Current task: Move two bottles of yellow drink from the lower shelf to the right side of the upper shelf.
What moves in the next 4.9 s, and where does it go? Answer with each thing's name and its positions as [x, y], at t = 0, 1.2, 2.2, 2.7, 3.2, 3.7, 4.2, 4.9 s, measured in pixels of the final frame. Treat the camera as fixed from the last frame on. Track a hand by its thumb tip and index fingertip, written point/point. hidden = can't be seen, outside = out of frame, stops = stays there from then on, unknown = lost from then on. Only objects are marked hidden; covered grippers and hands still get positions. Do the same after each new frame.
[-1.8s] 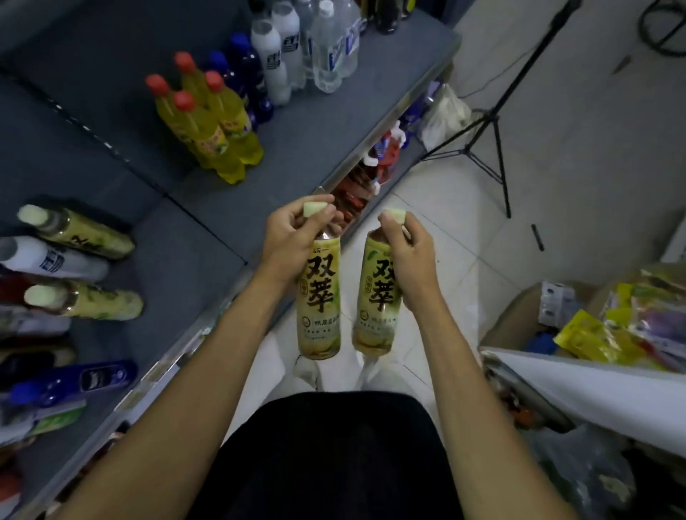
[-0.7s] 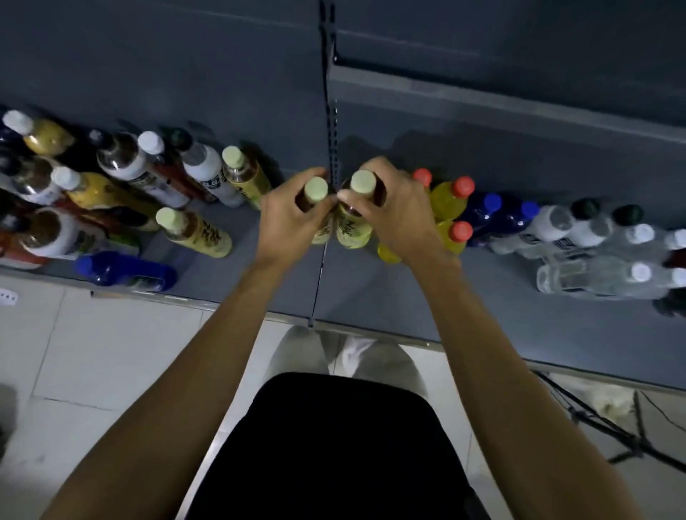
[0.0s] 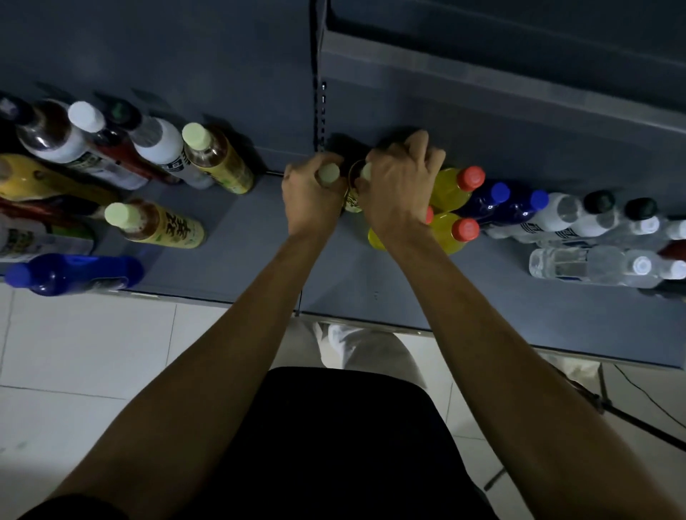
yellow tea bottle with pale green cap: [158, 225] [158, 225] [158, 225] [158, 225] [155, 213] [167, 241] [199, 360] [251, 307]
yellow tea bottle with pale green cap: [219, 160] [219, 160] [219, 160] [219, 160] [217, 156] [233, 214] [260, 364] [322, 287]
left hand: [334, 185]/[342, 166] [338, 169]/[326, 150] [207, 238]/[220, 207] [87, 270]/[91, 238] [140, 219]/[113, 200] [146, 236]/[129, 220] [130, 351]/[158, 347] [242, 256]/[265, 270]
right hand: [371, 171]/[378, 165] [380, 177]/[380, 167] [266, 215]/[269, 198] [167, 199]/[168, 188] [177, 157]/[214, 133] [212, 197]/[234, 208] [243, 362]/[239, 379] [321, 232]/[311, 262]

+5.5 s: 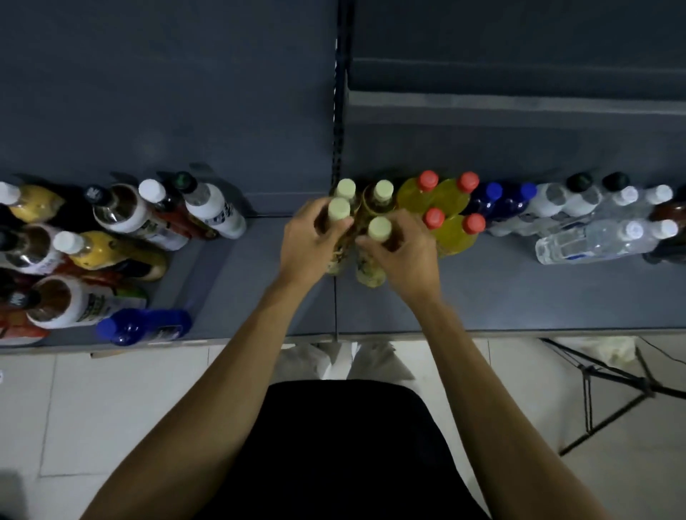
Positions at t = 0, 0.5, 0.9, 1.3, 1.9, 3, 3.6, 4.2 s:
left hand: [349, 217]/[341, 207] [352, 230]/[345, 221] [359, 233]/[351, 224] [357, 234]/[351, 212] [240, 270]/[245, 251] outside outside outside
right hand: [359, 240]/[380, 231] [369, 229]/[382, 215] [376, 227]/[389, 213] [378, 229]/[383, 217] [265, 260]/[265, 248] outside outside outside

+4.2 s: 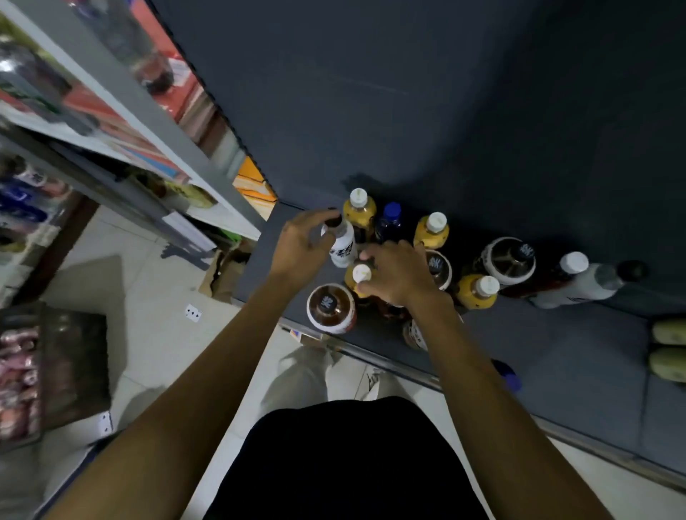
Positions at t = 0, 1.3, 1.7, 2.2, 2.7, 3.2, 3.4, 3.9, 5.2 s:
yellow drink bottle with navy label and white cap: [359, 211] [358, 188] [360, 264] outside outside outside outside outside [659, 304]
yellow drink bottle with navy label and white cap: [360, 279] [379, 226] [371, 327] outside outside outside outside outside outside
left hand: [331, 232]/[338, 214] [361, 173]/[369, 159] [375, 236]/[389, 211] outside outside outside outside outside outside
right hand: [357, 281]/[363, 253] [365, 225]/[389, 216] [438, 307]/[467, 280] outside outside outside outside outside outside

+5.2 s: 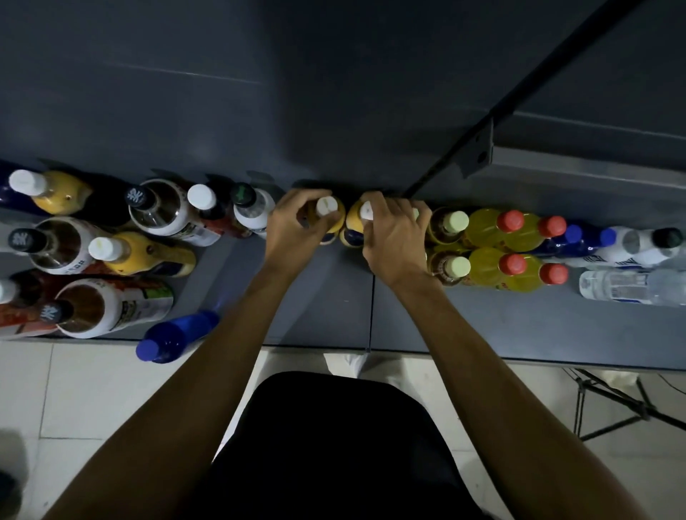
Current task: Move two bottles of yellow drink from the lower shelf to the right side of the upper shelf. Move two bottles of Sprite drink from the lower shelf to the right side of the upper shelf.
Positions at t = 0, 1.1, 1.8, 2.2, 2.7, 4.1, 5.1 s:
white-label Sprite bottle with dark cap: [253, 208] [253, 208] [253, 208] [256, 217] [265, 217] outside outside
left hand: [337, 215]/[332, 195] [214, 443]/[221, 419] [35, 431]/[47, 415] [118, 280]/[131, 258] [132, 255]/[151, 226] outside outside
right hand: [371, 226]/[368, 196] [268, 413]/[260, 383] [144, 372]/[141, 355] [234, 246]/[257, 223] [229, 225]/[258, 196] outside outside

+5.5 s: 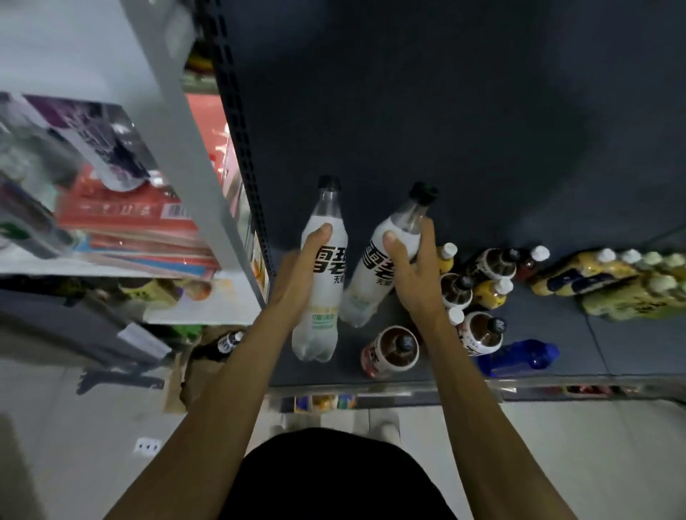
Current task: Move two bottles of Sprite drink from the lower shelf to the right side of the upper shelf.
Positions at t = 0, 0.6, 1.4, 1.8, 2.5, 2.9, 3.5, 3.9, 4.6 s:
white-label Sprite bottle with dark cap: [322, 272] [607, 404] outside outside outside outside outside outside outside
white-label Sprite bottle with dark cap: [383, 258] [630, 399] outside outside outside outside outside outside outside
left hand: [335, 228]/[345, 258] outside/[681, 376] outside outside outside outside outside outside outside
right hand: [387, 233]/[395, 220] outside outside outside outside outside outside outside outside

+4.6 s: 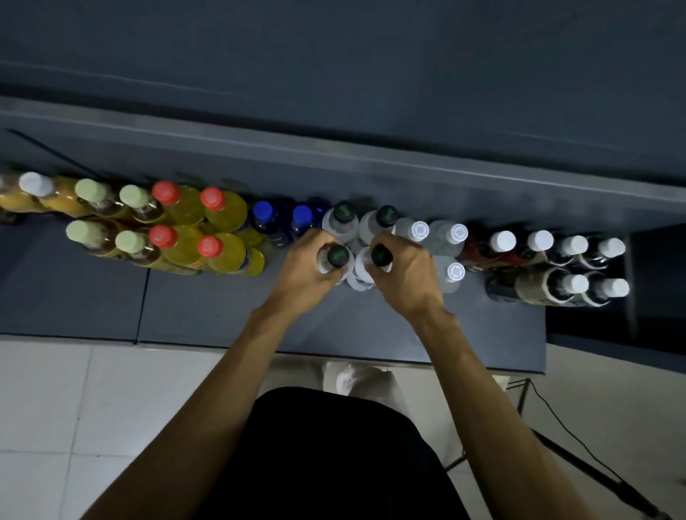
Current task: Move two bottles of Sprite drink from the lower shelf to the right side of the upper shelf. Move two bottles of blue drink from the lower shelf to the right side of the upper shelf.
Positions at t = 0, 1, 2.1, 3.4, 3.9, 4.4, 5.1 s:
white-label Sprite bottle with dark cap: [334, 261] [327, 282] [327, 282] hidden hidden hidden hidden
white-label Sprite bottle with dark cap: [372, 264] [378, 249] [378, 249] hidden hidden hidden hidden
left hand: [345, 267]/[337, 253] [274, 296]/[273, 277] outside outside outside outside outside
right hand: [373, 259]/[379, 251] [292, 294]/[288, 279] outside outside outside outside outside

